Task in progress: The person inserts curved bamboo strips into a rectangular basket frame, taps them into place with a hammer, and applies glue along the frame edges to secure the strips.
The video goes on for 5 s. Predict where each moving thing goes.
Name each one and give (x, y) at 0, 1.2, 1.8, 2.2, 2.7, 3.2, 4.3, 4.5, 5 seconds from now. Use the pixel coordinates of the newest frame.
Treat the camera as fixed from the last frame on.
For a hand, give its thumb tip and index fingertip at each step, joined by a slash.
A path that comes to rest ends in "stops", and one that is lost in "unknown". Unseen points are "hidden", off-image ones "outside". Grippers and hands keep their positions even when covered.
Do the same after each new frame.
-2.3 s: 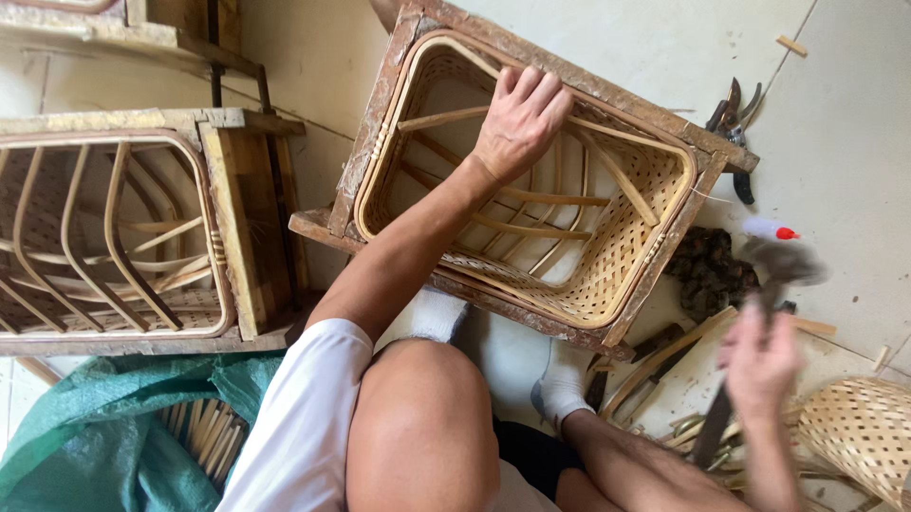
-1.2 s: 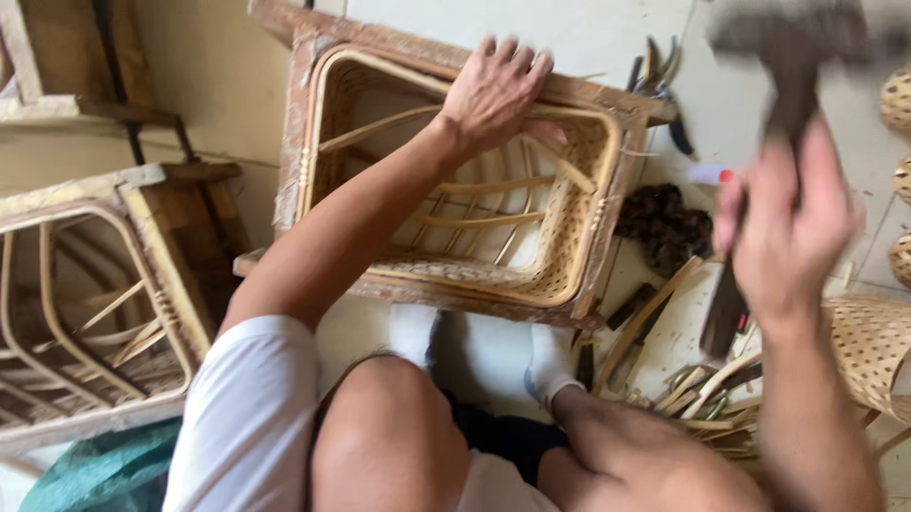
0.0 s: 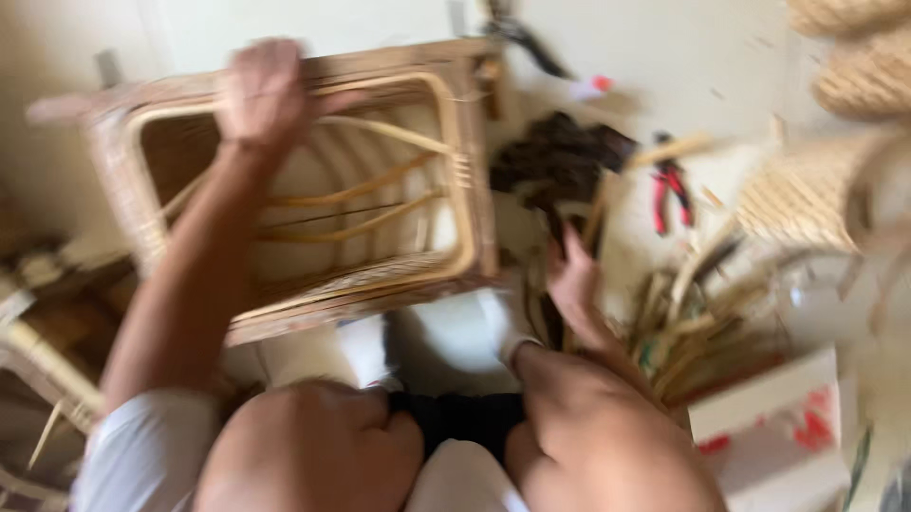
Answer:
woven basket in wooden frame: (306, 192) (332, 178) (315, 191) (300, 213) (308, 214) (302, 216) (322, 193) (322, 193) (316, 180)
dark hammer: (551, 220) (542, 251) stops
long curved bamboo strip: hidden hidden hidden (390, 187) (390, 211) (391, 206) (319, 169) stops
left hand: (352, 97)/(287, 62) (403, 300)/(393, 249) (397, 309)/(380, 271) (181, 285)/(86, 286) (167, 279)/(111, 271) (162, 300)/(102, 281) (205, 278)/(117, 267) (214, 268)/(184, 252) (207, 270)/(209, 281)
right hand: (553, 240)/(566, 217) (682, 280)/(687, 286) (762, 48)/(718, 63) (108, 169)/(93, 165) (140, 256)/(106, 240) (203, 264)/(197, 259) (469, 210)/(487, 168) (476, 216)/(502, 161) (704, 267)/(708, 271)

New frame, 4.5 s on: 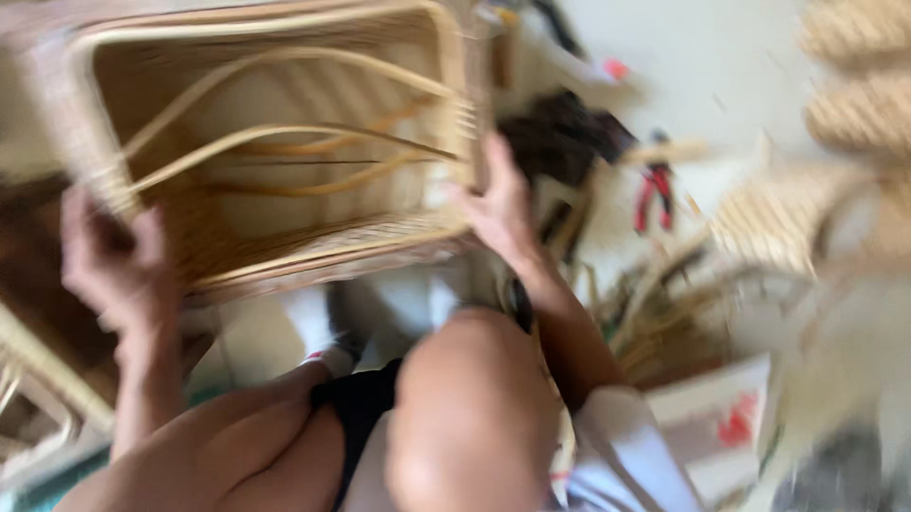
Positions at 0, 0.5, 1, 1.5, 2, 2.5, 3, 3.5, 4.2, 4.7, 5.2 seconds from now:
woven basket in wooden frame: (278, 142) (283, 131) (285, 121) (259, 131) (272, 126) (271, 132) (287, 146) (288, 146) (285, 131) (270, 126) (276, 145)
long curved bamboo strip: hidden hidden hidden hidden hidden hidden (345, 190) (335, 176) (297, 171) (288, 126) (240, 137)
left hand: (146, 216)/(109, 194) (140, 217)/(144, 230) (139, 230)/(137, 222) (141, 210)/(112, 184) (143, 210)/(97, 187) (122, 234)/(16, 209) (136, 239)/(47, 215) (122, 237)/(25, 219) (105, 255)/(67, 225) (114, 255)/outside (149, 267)/(77, 219)
right hand: (447, 186)/(480, 131) (668, 262)/(671, 267) (581, 283)/(581, 299) (591, 279)/(592, 262) (555, 251)/(566, 252) (349, 447)/(360, 420) (64, 202)/(9, 176) (76, 208)/(41, 192) (103, 238)/(92, 224) (151, 191)/(82, 182) (486, 26)/outside

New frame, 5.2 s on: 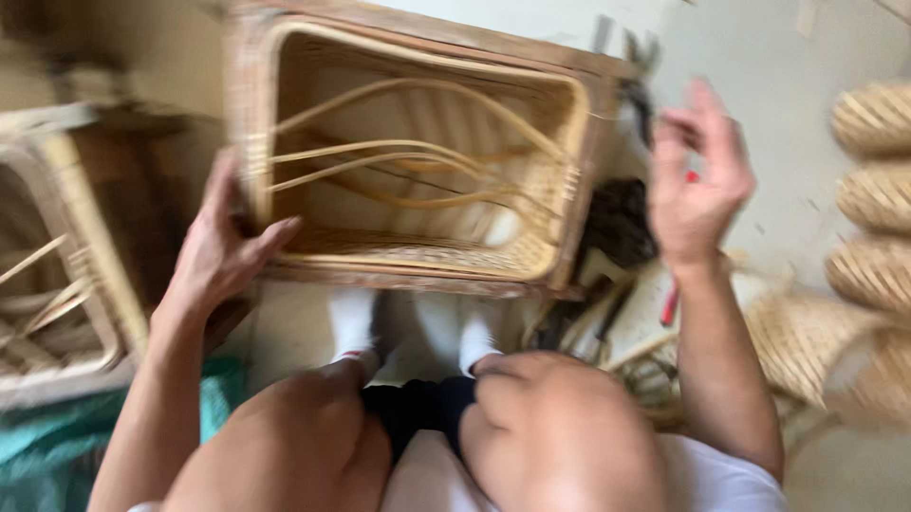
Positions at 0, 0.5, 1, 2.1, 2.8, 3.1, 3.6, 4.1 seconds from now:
woven basket in wooden frame: (420, 154) (421, 145) (434, 151) (442, 153) (442, 153) (442, 153) (409, 130) (409, 134)
dark hammer: hidden (572, 302) (632, 219) (271, 193) (261, 174) (475, 126) (601, 248) (626, 242)
left hand: (288, 219)/(244, 157) (281, 207)/(243, 179) (282, 202)/(246, 185) (292, 297)/(198, 237) (293, 283)/(205, 233) (380, 295)/(368, 228) (417, 283)/(415, 239) (421, 279)/(426, 217)
right hand: (666, 133)/(682, 105) (574, 282)/(585, 271) (622, 237)/(613, 222) (280, 219)/(254, 173) (276, 187)/(244, 141) (483, 151)/(484, 108) (596, 256)/(605, 227) (620, 243)/(624, 222)

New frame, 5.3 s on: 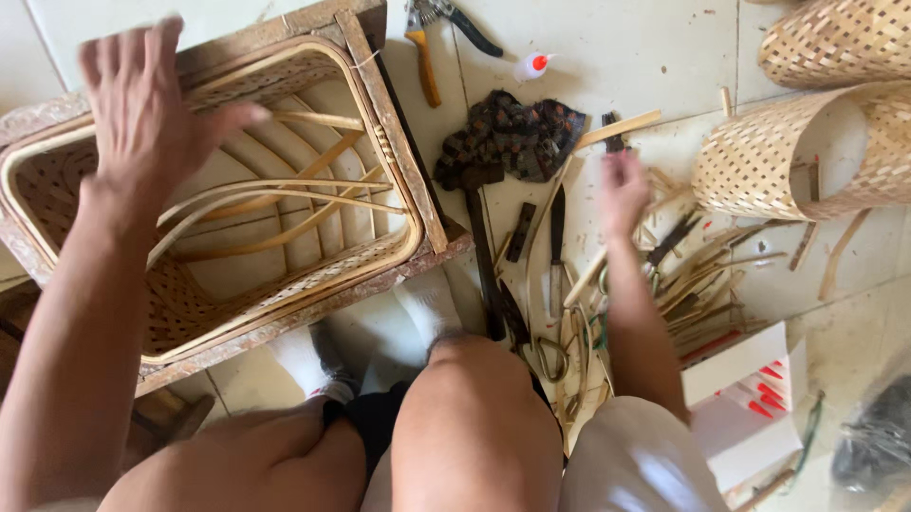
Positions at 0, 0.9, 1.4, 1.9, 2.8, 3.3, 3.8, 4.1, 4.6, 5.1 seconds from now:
woven basket in wooden frame: (221, 199) (236, 207) (228, 211) (236, 211) (225, 206) (240, 204) (235, 198) (237, 208) (212, 209) (241, 193)
short bent bamboo strip: (581, 154) (385, 170) (361, 171) (352, 176) (343, 145) stops
left hand: (250, 118)/(159, 43) (327, 327)/(312, 288) (323, 326)/(316, 292) (273, 107)/(181, 42) (224, 220)/(190, 165) (283, 339)/(272, 294) (314, 325)/(317, 277) (304, 326)/(323, 280) (309, 326)/(301, 280) (310, 322)/(309, 277)
right hand: (602, 156)/(606, 165) (361, 78)/(355, 32) (321, 99)/(312, 64) (286, 99)/(283, 69) (588, 188)/(588, 183) (577, 323)/(583, 324) (572, 330)/(575, 325) (552, 347)/(560, 340) (571, 322)/(579, 323) (603, 325)/(614, 327)

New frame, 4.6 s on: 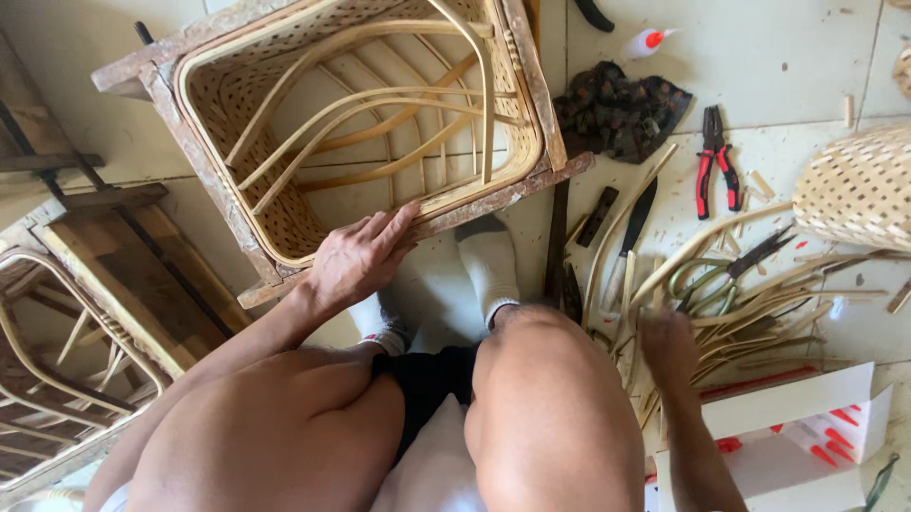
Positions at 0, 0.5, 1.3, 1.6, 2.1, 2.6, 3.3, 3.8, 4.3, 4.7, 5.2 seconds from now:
woven basket in wooden frame: (356, 114) (383, 103) (389, 95) (353, 119) (347, 121) (347, 126) (334, 120) (363, 117) (372, 126) (362, 114) (372, 119)
short bent bamboo strip: hidden hidden hidden (734, 100) (419, 108) (425, 115) (419, 114) (413, 91) stops
short bent bamboo strip: hidden hidden hidden hidden hidden hidden hidden (679, 35) (550, 71) (390, 115) (391, 123)
left hand: (410, 248)/(416, 199) (412, 244)/(422, 199) (410, 238)/(414, 184) (400, 247)/(393, 206) (399, 265)/(392, 229) (372, 262)/(370, 249) (323, 10)/outside (286, 38)/(240, 15) (347, 219)/(318, 174) (364, 272)/(348, 236) (365, 278)/(353, 237)
right hand: (647, 311)/(655, 315) (680, 322)/(691, 327) (740, 294)/(743, 289) (717, 162)/(756, 107) (393, 29)/outside (396, 55)/(386, 18) (372, 51)/(367, 33) (671, 44)/(675, 27) unknown

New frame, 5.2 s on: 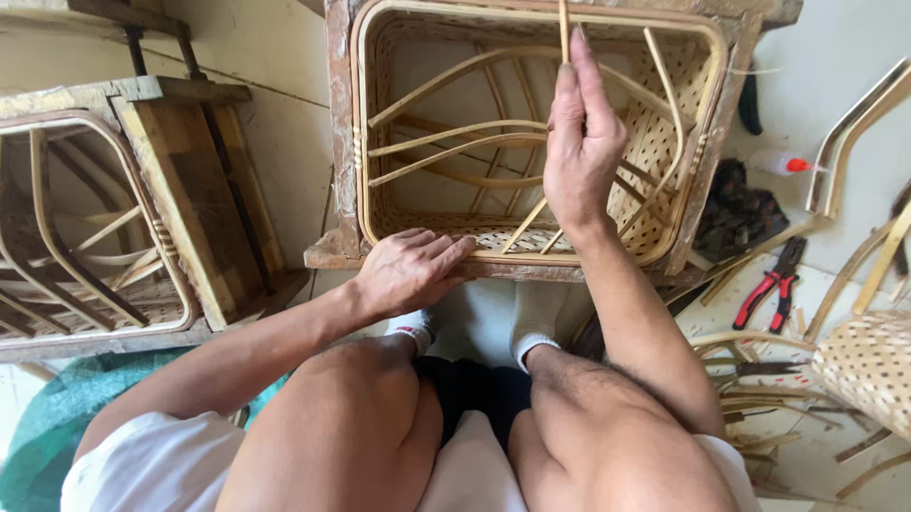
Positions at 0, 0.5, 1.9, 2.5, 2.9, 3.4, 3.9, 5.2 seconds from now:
woven basket in wooden frame: (534, 135) hidden (532, 136) (513, 131) (507, 124) (506, 127) (490, 107) (505, 141)
short bent bamboo strip: (567, 156) (547, 157) (560, 143) stops
knife with wooden handle: (655, 324) (655, 324) (655, 324) (655, 324) (655, 324) (655, 324) (654, 320) outside
right hand: (569, 84)/(574, 42) (533, 85)/(535, 48) (877, 240)/(910, 215) outside (698, 284)/(693, 280) (769, 288)/(772, 278) (672, 323)/(680, 319) outside

